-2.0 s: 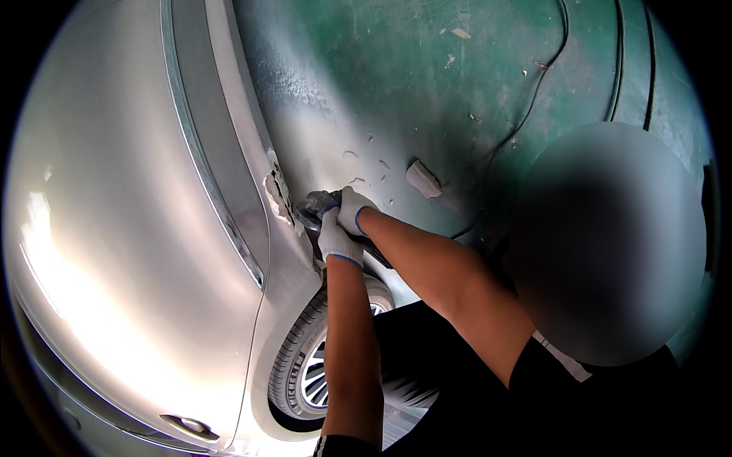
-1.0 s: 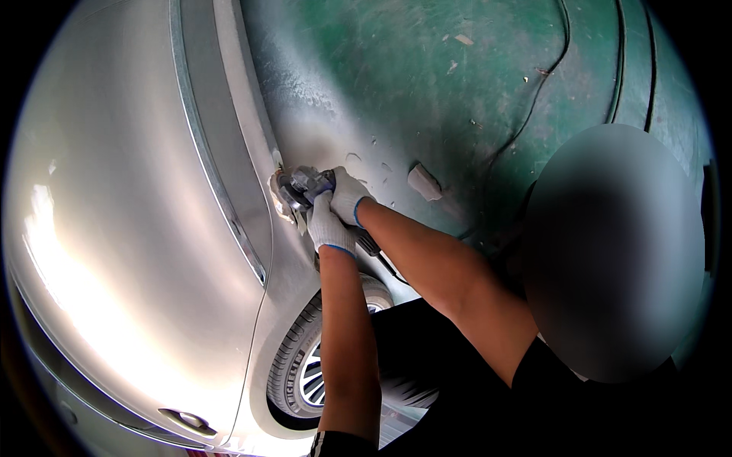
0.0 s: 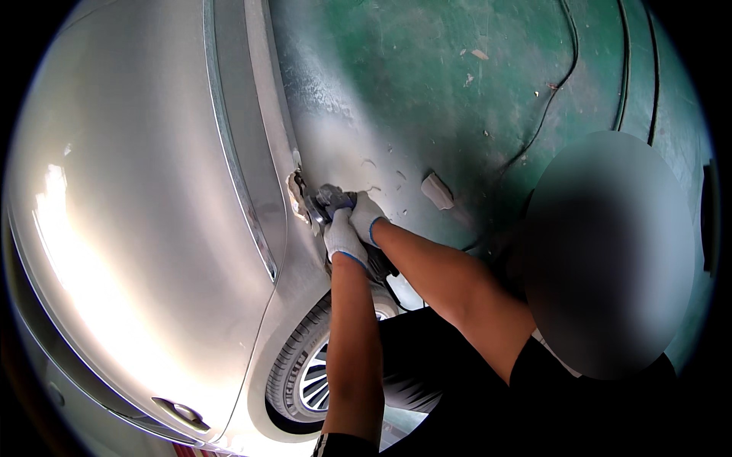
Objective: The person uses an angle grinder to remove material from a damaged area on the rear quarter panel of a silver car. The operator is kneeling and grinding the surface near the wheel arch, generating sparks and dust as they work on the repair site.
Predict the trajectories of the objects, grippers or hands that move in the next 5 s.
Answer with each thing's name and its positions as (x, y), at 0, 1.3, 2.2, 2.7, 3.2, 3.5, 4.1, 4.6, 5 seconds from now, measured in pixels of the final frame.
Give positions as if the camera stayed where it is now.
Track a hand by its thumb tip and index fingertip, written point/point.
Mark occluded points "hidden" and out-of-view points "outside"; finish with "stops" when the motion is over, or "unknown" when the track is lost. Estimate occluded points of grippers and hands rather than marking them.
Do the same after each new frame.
dark corded angle grinder: (335, 201) (347, 232) (348, 242) (360, 241) (351, 252) (346, 247) stops
left hand: (346, 210)/(348, 205) (357, 238)/(363, 234) (358, 250)/(364, 245) (368, 247)/(373, 246) (366, 256)/(365, 250) (362, 253)/(359, 246) stops
right hand: (344, 214)/(357, 202) (355, 241)/(366, 229) (356, 254)/(369, 240) (368, 253)/(379, 244) (357, 262)/(368, 250) (352, 260)/(364, 246) stops

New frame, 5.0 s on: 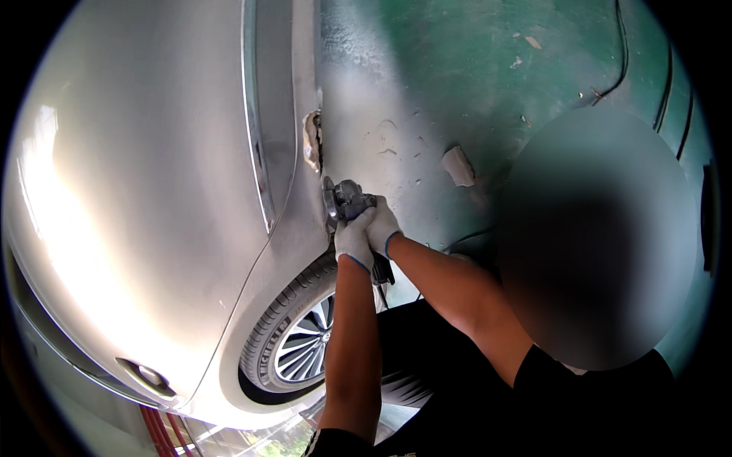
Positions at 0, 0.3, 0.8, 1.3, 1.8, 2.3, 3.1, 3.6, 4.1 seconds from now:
left hand: (370, 210)/(363, 202) (370, 212)/(360, 203) (370, 216)/(364, 210) (366, 200)/(364, 195) (365, 199)/(365, 196) (366, 199)/(365, 197) (363, 194)/(362, 191) stops
right hand: (357, 218)/(370, 204) (357, 218)/(369, 205) (359, 221)/(373, 208) (356, 206)/(369, 198) (357, 210)/(372, 202) (358, 209)/(372, 201) (354, 204)/(369, 195) stops

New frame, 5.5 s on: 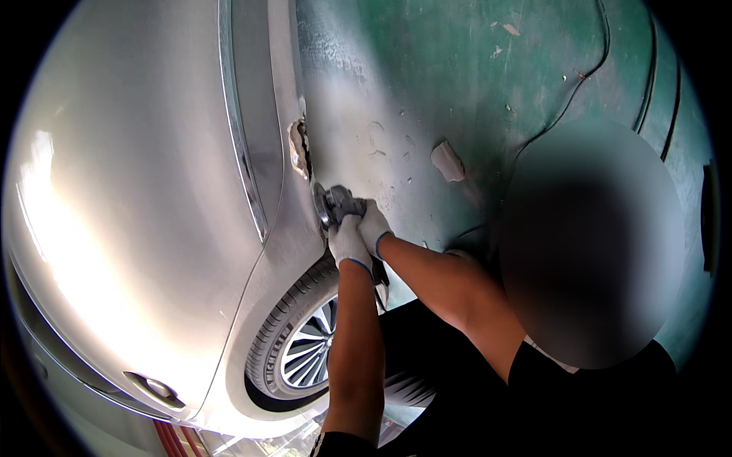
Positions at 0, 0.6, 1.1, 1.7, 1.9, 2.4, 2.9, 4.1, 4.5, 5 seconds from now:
dark corded angle grinder: (344, 206) (365, 218) (346, 229) (341, 219) (346, 229) (346, 224) stops
left hand: (355, 217)/(352, 212) (369, 226)/(375, 229) (357, 237)/(362, 233) (352, 232)/(357, 227) (357, 236)/(363, 232) (355, 235)/(359, 232) (354, 233)/(360, 229) (354, 231)/(359, 225) stops
right hand: (349, 219)/(362, 204) (361, 233)/(379, 224) (348, 247)/(364, 230) (345, 237)/(357, 225) (349, 247)/(365, 232) (350, 242)/(361, 223) (348, 240)/(361, 225) (346, 235)/(362, 218) stops

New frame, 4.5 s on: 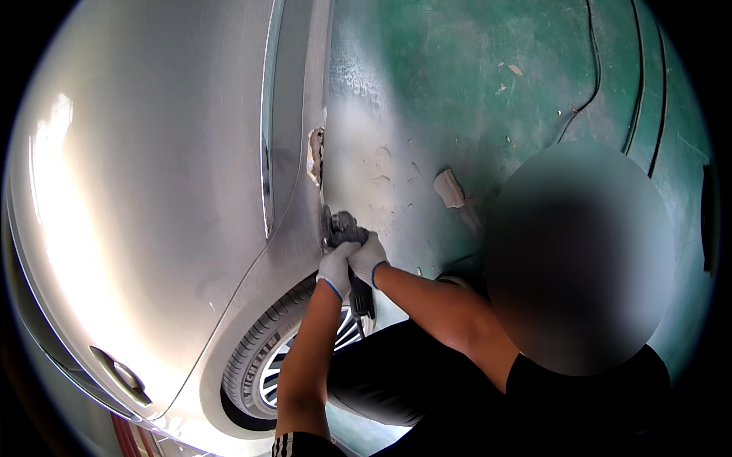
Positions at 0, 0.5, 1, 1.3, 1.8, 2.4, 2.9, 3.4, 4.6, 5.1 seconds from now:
left hand: (356, 245)/(360, 241) (356, 240)/(361, 235) (353, 234)/(359, 230) (354, 236)/(360, 232) (354, 238)/(361, 234) (356, 234)/(360, 230) (359, 230)/(363, 225) (355, 228)/(360, 224) (356, 252)/(360, 248) (355, 256)/(358, 251)

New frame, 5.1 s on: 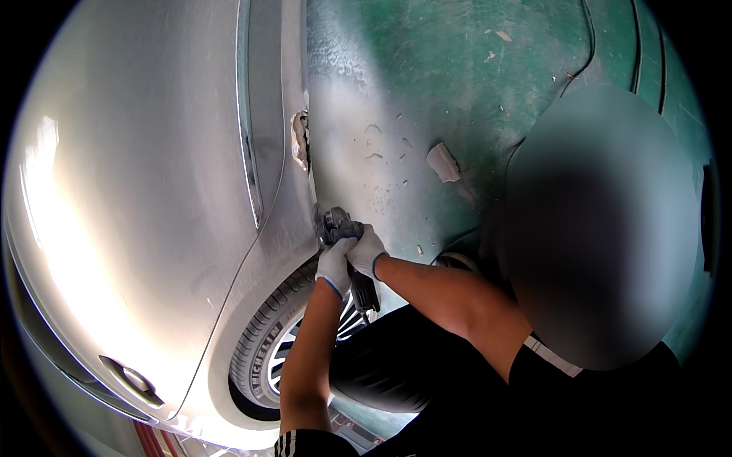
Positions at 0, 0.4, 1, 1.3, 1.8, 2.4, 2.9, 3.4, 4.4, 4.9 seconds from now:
left hand: (352, 240)/(354, 235) (350, 239)/(354, 236) (353, 241)/(356, 234) (351, 233)/(357, 231) (355, 222)/(366, 223) (353, 234)/(359, 231) (352, 233)/(356, 230) (352, 231)/(356, 229) (352, 229)/(356, 225) (352, 226)/(357, 223)

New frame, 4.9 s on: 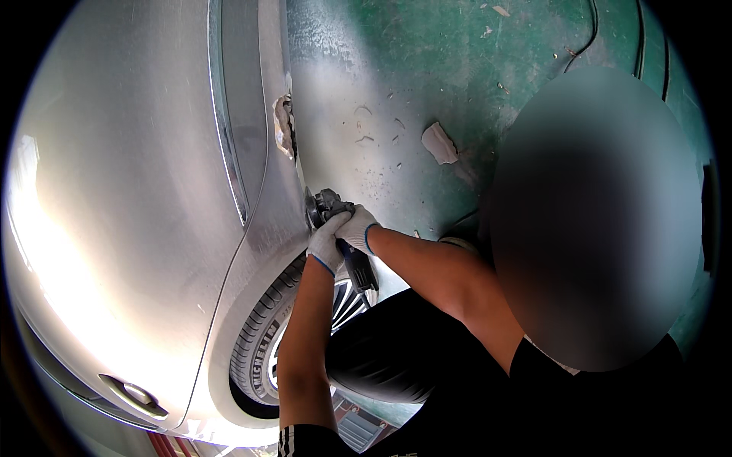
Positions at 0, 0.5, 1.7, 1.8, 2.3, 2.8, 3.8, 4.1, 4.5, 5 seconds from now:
dark corded angle grinder: (334, 208) (334, 206) (332, 205) (334, 204) (333, 196) (332, 194) (332, 191) (332, 190) stops
left hand: (345, 214)/(350, 210) (345, 211)/(350, 208) (344, 210)/(350, 206) (343, 209)/(349, 205) (343, 202)/(348, 197) (343, 200)/(348, 195) (345, 196)/(346, 192) (344, 195)/(347, 190) stops
right hand: (334, 229)/(348, 216) (334, 228)/(348, 214) (333, 228)/(348, 215) (335, 228)/(350, 213) (333, 223)/(344, 210) (335, 220)/(347, 206) (334, 216)/(348, 202) (333, 215)/(344, 202) (333, 211)/(346, 197) (332, 209)/(346, 195)

